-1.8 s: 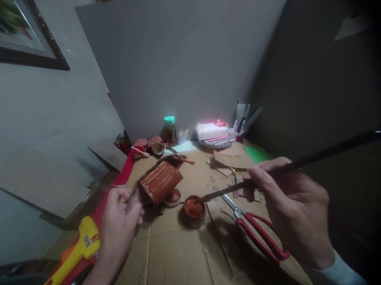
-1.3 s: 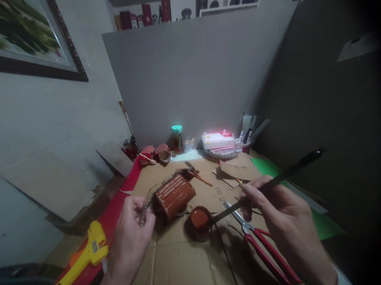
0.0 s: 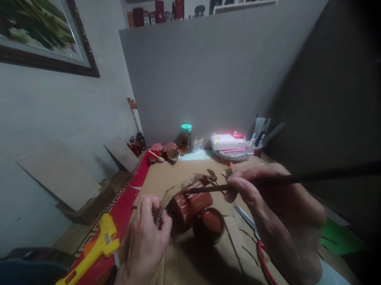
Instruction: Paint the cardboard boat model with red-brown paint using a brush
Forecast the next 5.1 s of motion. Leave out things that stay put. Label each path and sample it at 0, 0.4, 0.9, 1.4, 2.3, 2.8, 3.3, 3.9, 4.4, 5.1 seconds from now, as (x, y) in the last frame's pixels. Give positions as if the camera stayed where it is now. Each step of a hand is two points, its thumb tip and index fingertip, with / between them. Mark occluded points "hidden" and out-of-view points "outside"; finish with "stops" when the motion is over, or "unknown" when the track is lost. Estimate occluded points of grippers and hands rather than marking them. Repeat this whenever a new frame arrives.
red-brown cardboard boat model: (189, 201) (188, 201) (188, 201) (188, 200) (186, 199) (186, 198) (185, 198) (189, 200) (186, 200) (182, 195)
long dark paintbrush: (274, 180) (281, 174) (291, 193) (276, 189) (291, 196) (282, 194) (291, 187) (284, 193) (291, 188) (294, 206)
left hand: (159, 210)/(159, 207) (159, 211)/(158, 207) (158, 209)/(157, 206) (159, 210)/(159, 207) (158, 208)/(156, 205) (158, 209)/(157, 207) (158, 209)/(156, 206) (159, 209)/(159, 207) (158, 209)/(156, 207) (156, 204)/(151, 203)
right hand: (232, 179)/(239, 184) (242, 171)/(244, 172) (255, 179)/(263, 190) (232, 187)/(236, 191) (249, 185)/(259, 190) (237, 190)/(241, 197) (237, 180)/(240, 185) (236, 187)/(238, 194) (237, 184)/(239, 188) (242, 190)/(249, 193)

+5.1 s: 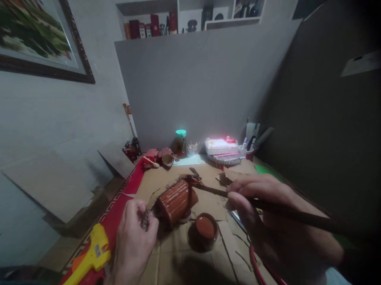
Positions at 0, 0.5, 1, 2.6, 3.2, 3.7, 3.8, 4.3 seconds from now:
red-brown cardboard boat model: (176, 201) (175, 198) (173, 197) (164, 189) (168, 188) stops
long dark paintbrush: (271, 208) (249, 228) (267, 204) (253, 179) (242, 196) (247, 194) (250, 194) (270, 187)
left hand: (150, 211)/(144, 211) (151, 211)/(146, 211) (153, 211)/(145, 211) (149, 204)/(147, 204) stops
right hand: (228, 194)/(232, 198) (209, 219)/(212, 229) (220, 197)/(219, 202) (246, 171)/(241, 173) (222, 189)/(215, 193) (219, 192)/(215, 199) (219, 193)/(215, 200) (226, 186)/(223, 194)

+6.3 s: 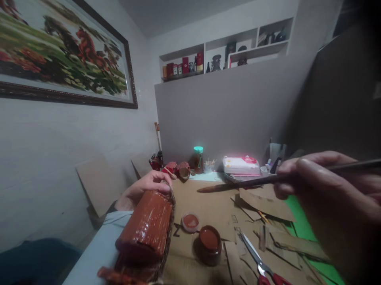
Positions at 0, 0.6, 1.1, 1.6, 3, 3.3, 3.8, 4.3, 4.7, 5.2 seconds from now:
red-brown cardboard boat model: (148, 231) (160, 242) (162, 243) (164, 241) (175, 248) (176, 249) (175, 247) (169, 240) (172, 238) (170, 234)
long dark paintbrush: (289, 177) (268, 178) (263, 175) (272, 174) (249, 184) (265, 175) (273, 175) (280, 177) (283, 181) (285, 191)
left hand: (171, 189)/(171, 189) (183, 196)/(182, 197) (185, 196)/(183, 196) (185, 195)/(184, 196) (193, 203)/(191, 202) (193, 203)/(192, 202) (191, 200)/(189, 199) (187, 192)/(185, 194) (187, 191)/(185, 192) (185, 187)/(183, 189)
right hand: (294, 163)/(290, 172) (250, 172)/(249, 186) (239, 173)/(239, 182) (244, 170)/(247, 180) (233, 178)/(236, 191) (239, 173)/(239, 181) (245, 171)/(248, 180) (259, 168)/(261, 180) (245, 179)/(250, 186) (255, 186)/(265, 196)

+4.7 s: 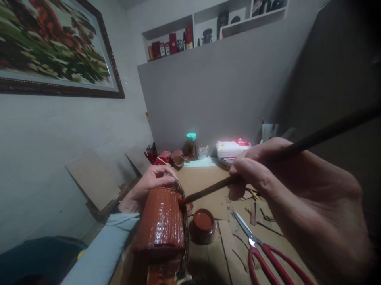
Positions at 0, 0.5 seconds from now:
long dark paintbrush: (277, 157) (279, 168)
right hand: (233, 160)/(238, 167) (244, 166)/(256, 176)

